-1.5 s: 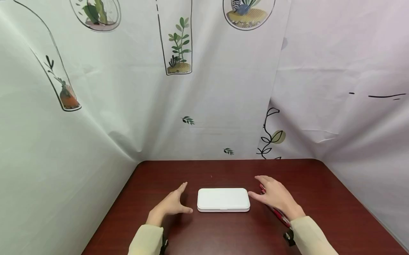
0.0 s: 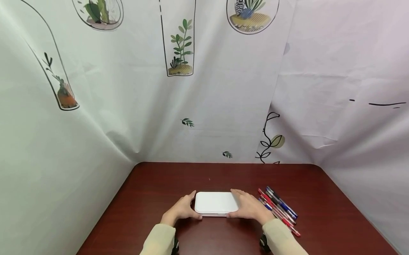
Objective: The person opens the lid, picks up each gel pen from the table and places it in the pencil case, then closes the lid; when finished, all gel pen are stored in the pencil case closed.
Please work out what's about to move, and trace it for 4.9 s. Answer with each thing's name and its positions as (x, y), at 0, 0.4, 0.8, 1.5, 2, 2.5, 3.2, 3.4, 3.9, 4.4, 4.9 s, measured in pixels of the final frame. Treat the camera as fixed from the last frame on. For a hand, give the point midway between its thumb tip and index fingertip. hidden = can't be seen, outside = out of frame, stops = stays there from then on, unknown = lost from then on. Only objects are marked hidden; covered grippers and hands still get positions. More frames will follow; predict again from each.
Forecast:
white plastic pencil case: (220, 203) (220, 204) (220, 204) (221, 204) (221, 203) (222, 199) (222, 195) stops
right hand: (227, 205) (226, 205) (227, 206) (227, 207) (230, 195) (241, 181) (243, 183) (243, 184) (248, 184) (255, 189) (266, 194)

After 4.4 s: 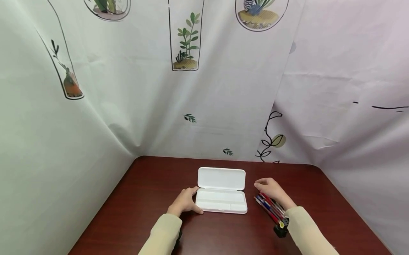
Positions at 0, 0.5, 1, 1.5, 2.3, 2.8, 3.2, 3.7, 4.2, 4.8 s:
black gel pen: hidden hidden (278, 202) (278, 202) (279, 200) (281, 198) (278, 195) (267, 193) (256, 193) (240, 194)
right hand: (254, 186) (265, 192) (280, 199) (285, 205) (284, 207) (285, 205) (282, 202) (270, 199) (258, 198) (244, 199)

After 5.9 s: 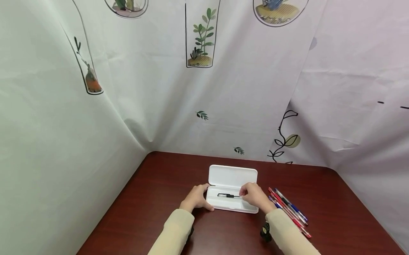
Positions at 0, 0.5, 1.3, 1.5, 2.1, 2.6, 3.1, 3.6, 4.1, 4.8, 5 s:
blue gel pen: (292, 204) (292, 204) (292, 204) (292, 204) (292, 204) (292, 204) (292, 204) (291, 203) (291, 200) (280, 197) (275, 197)
right hand: (241, 200) (239, 200) (248, 193) (255, 192) (273, 193) (286, 198) (289, 202) (289, 204) (290, 202) (278, 201) (273, 200)

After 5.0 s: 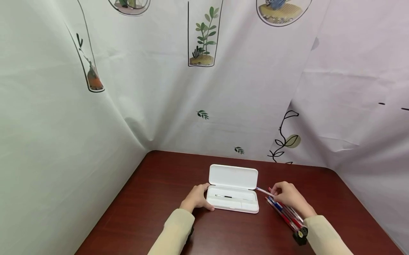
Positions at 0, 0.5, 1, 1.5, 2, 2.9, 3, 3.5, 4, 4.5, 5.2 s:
blue gel pen: (275, 197) (261, 195) (246, 194) (239, 192) stops
right hand: (273, 200) (260, 198) (247, 198) (236, 197) (232, 195) (252, 197) (257, 197) (285, 204) (296, 213) (293, 211) (292, 211)

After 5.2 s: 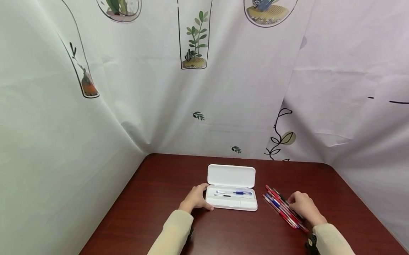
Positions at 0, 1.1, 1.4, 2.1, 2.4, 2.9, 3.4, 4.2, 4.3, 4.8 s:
black gel pen: (288, 203) (282, 198) (277, 198) (260, 196) (253, 196) (246, 195) (238, 194) (234, 193) stops
right hand: (289, 207) (283, 203) (277, 202) (261, 200) (255, 201) (247, 200) (240, 198) (236, 194) (237, 193) (239, 192)

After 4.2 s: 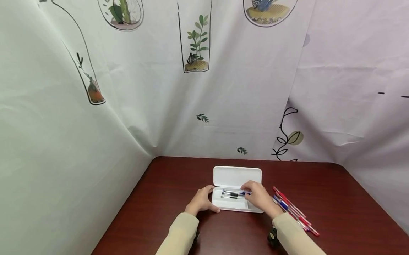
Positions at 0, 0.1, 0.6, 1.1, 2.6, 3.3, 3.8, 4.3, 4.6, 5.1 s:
right hand: (242, 195) (243, 195) (245, 193) (251, 194) (279, 202) (289, 202) stops

